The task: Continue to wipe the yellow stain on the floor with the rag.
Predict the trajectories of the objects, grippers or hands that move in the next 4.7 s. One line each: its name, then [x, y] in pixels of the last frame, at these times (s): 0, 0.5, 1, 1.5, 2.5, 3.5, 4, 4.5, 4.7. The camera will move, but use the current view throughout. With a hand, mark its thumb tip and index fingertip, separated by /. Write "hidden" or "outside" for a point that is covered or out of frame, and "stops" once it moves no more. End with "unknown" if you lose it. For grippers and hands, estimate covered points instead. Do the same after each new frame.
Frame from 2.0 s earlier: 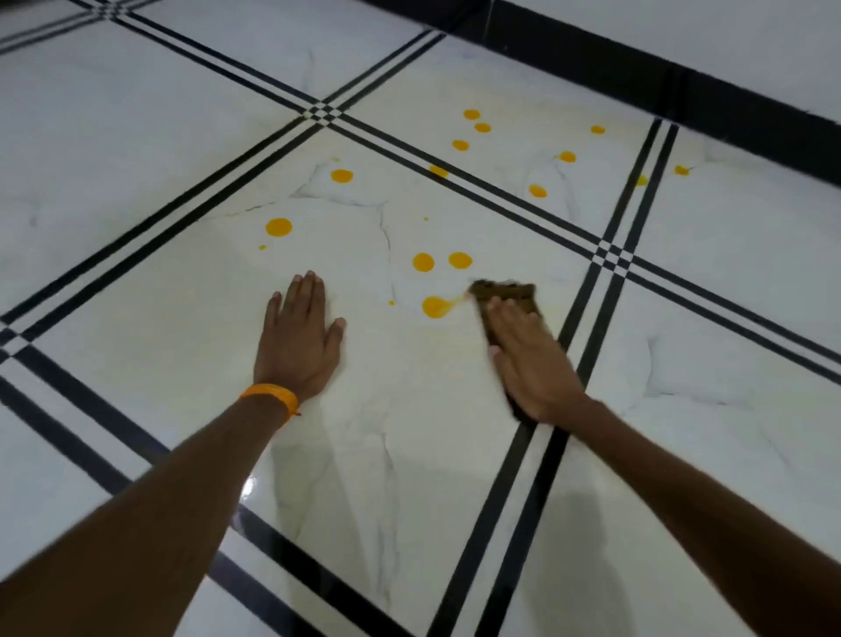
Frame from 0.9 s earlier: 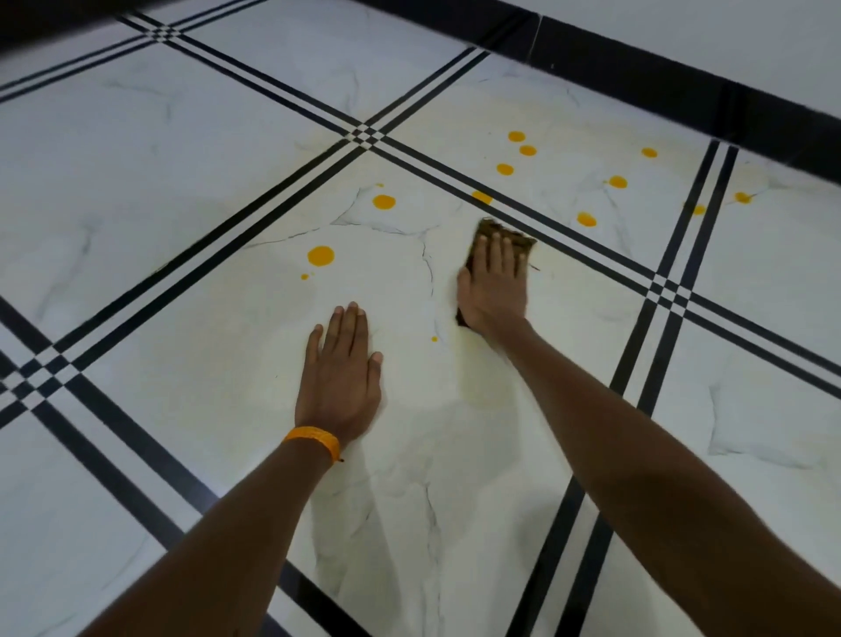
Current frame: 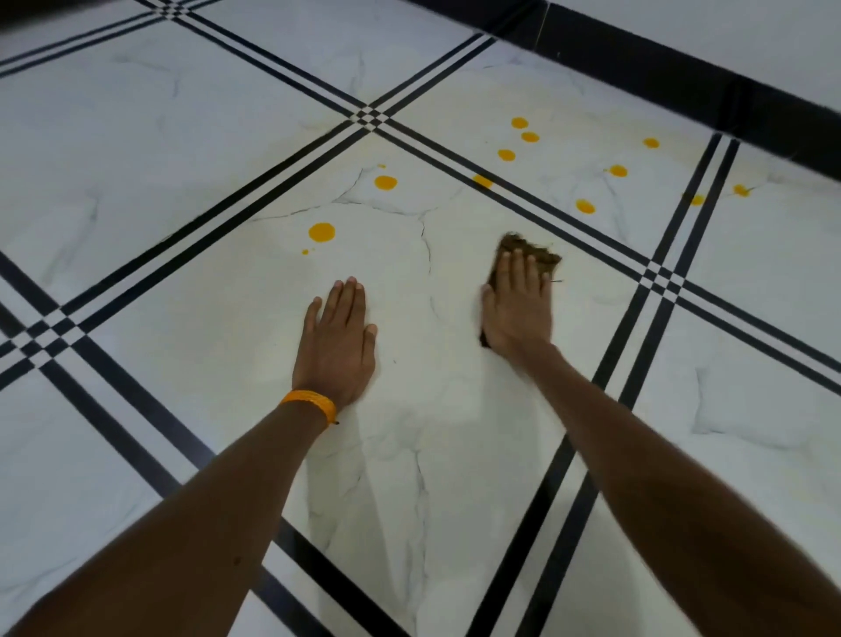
dark brown striped rag: [518, 289] [489, 350] [452, 332] [489, 299] [438, 228] [296, 203] [289, 244] [351, 272] [476, 239]
left hand: [366, 326]/[355, 288] [367, 328]/[354, 291] [369, 326]/[355, 285] [370, 328]/[356, 286] [270, 275]/[240, 239] stops
right hand: [490, 283]/[512, 257] [463, 361]/[470, 319] [438, 347]/[432, 306] [461, 303]/[474, 270] [410, 223]/[432, 204] [275, 209]/[277, 180] [279, 256]/[268, 226] [341, 289]/[333, 256] [446, 240]/[464, 215]

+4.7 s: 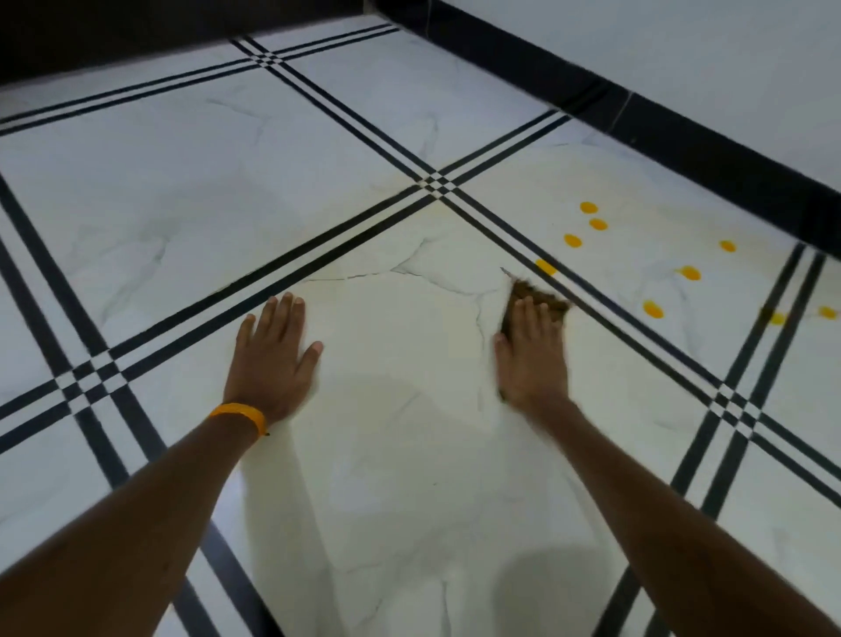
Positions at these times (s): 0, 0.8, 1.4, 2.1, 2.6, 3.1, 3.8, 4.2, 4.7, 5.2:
dark brown striped rag: [532, 335] [670, 376] [631, 319] [618, 227] [586, 204] [554, 231] [669, 298] [722, 343] [722, 303] [682, 287]
left hand: [315, 345]/[295, 303] [470, 324]/[451, 296] [503, 260]/[492, 231] [506, 258]/[496, 226] [502, 248]/[495, 222] [502, 247]/[495, 224] [494, 252]/[490, 228] [586, 278]/[579, 250] [620, 289]/[611, 259] [621, 287]/[614, 257]
right hand: [502, 333]/[522, 305] [648, 360]/[677, 350] [612, 318]/[620, 289] [602, 211]/[622, 204] [569, 192]/[579, 183] [538, 223]/[548, 204] [649, 284]/[659, 273] [701, 328]/[718, 309] [706, 299]/[714, 276] [671, 284]/[671, 260]

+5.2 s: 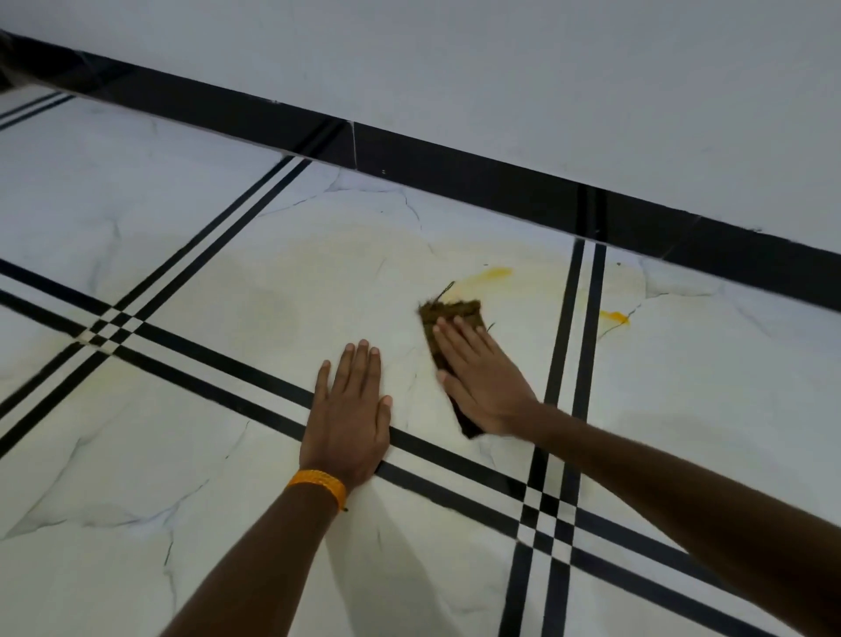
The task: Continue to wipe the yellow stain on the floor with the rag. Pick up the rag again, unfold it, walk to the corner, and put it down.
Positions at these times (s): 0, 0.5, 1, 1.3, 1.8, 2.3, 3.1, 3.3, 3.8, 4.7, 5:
dark brown striped rag: [460, 360] [458, 285] [411, 328] [503, 288] [627, 386] [566, 358] [536, 298] [411, 337] [477, 453] [470, 507] [473, 520]
left hand: [385, 394]/[372, 349] [386, 394]/[374, 348] [386, 393]/[374, 348] [386, 394]/[374, 348] [384, 394]/[370, 351] [385, 393]/[371, 350] [384, 392]/[370, 347] [385, 391]/[371, 346] [384, 395]/[370, 349] [315, 477]/[318, 413] [324, 493]/[325, 439]
right hand: [443, 366]/[442, 325] [437, 283]/[450, 256] [397, 330]/[396, 296] [480, 285]/[488, 258] [605, 386]/[615, 347] [543, 358]/[555, 326] [509, 290]/[534, 271] [393, 340]/[402, 306] [457, 476]/[450, 418] [485, 491]/[482, 451] [473, 504]/[480, 486]

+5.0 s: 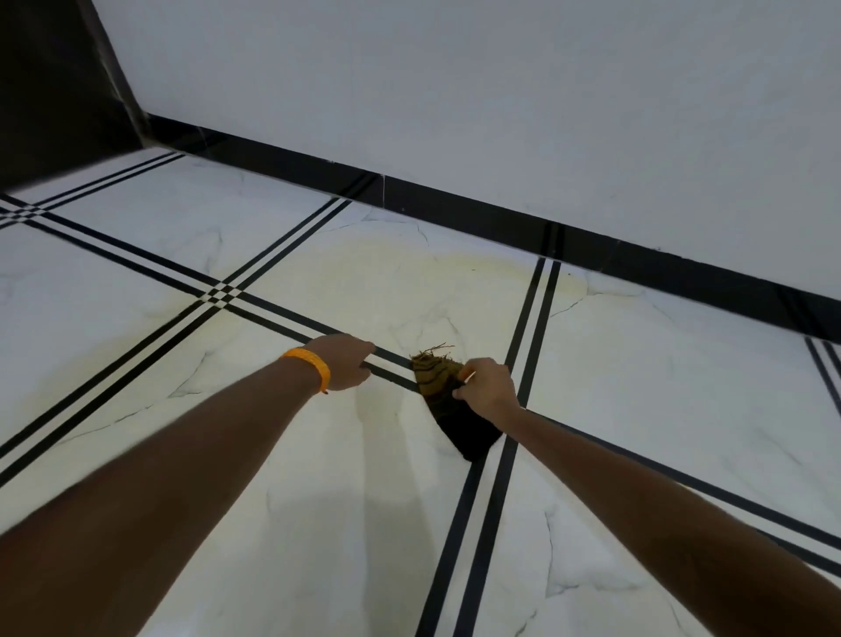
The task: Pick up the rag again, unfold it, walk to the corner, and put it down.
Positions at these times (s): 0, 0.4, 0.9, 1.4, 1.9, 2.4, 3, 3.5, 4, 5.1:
dark brown striped rag: [456, 403] [410, 351] [377, 326] [400, 334] [389, 325] [396, 311] [408, 245] [391, 277] [397, 280] [398, 225]
left hand: [367, 369]/[366, 348] [399, 335]/[409, 301] [399, 316]/[377, 299] [379, 273]/[371, 279] [357, 266]/[360, 267] [350, 145]/[369, 181] [353, 212]/[365, 180] [360, 194]/[360, 179] [341, 220]/[353, 200] [342, 147]/[348, 172]
right hand: [456, 392]/[461, 382] [415, 330]/[413, 308] [402, 300]/[406, 286] [412, 286]/[417, 281] [410, 273]/[421, 269] [437, 221]/[397, 258] [444, 198]/[430, 167] [453, 200]/[440, 223] [441, 223]/[447, 222] [453, 180]/[432, 200]

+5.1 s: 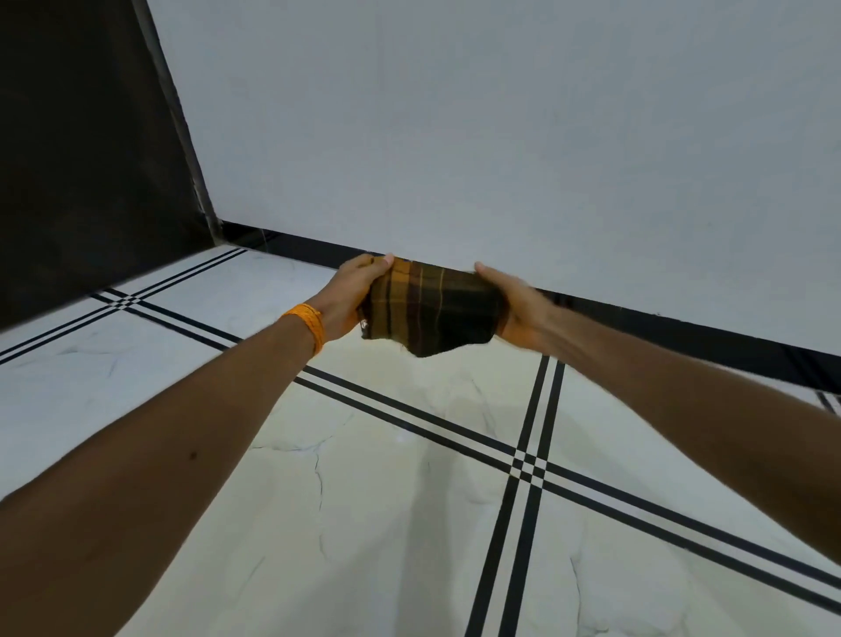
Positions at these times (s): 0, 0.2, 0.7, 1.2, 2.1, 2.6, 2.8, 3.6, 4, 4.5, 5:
dark brown striped rag: [431, 306] [420, 338] [420, 336] [435, 334] [437, 342] [439, 336] [440, 339] [479, 258] hidden hidden hidden
left hand: [392, 256]/[395, 272] [386, 273]/[398, 294] [396, 316]/[396, 297] [398, 320]/[400, 321] [446, 315]/[447, 304] [451, 322]/[446, 301] [452, 320]/[445, 303] [419, 250]/[414, 214] outside unknown
right hand: [469, 274]/[455, 287] [458, 294]/[447, 293] [462, 312]/[450, 275] [466, 323]/[462, 309] [460, 290]/[462, 309] [437, 309]/[424, 340] [441, 311]/[437, 323] [481, 231]/[479, 226] unknown

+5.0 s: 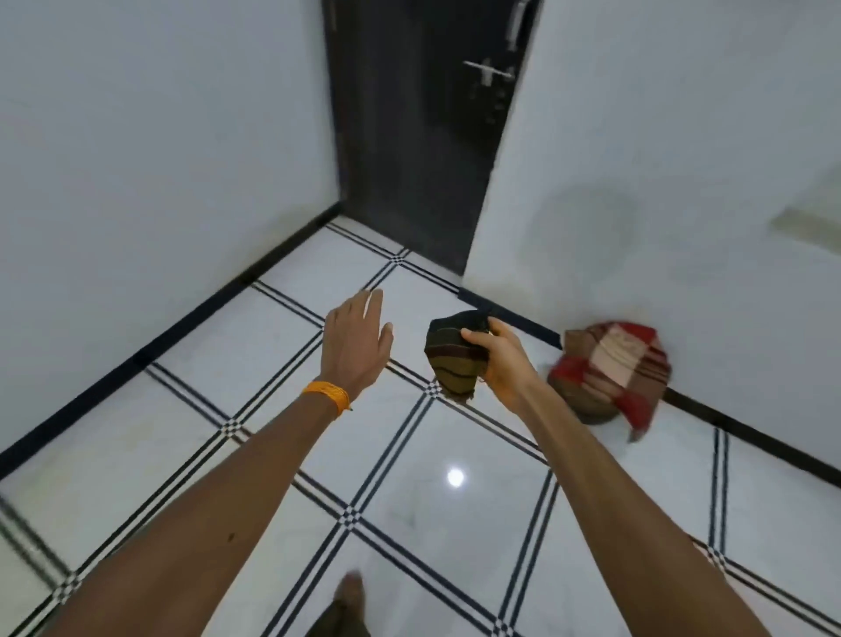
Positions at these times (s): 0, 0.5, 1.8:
dark brown striped rag: [456, 352] [669, 340] [618, 356]
left hand: [388, 324]/[376, 293] [606, 291]/[604, 267] [610, 328]/[604, 319]
right hand: [463, 337]/[461, 327] [674, 334]/[683, 319] [624, 357]/[619, 365]

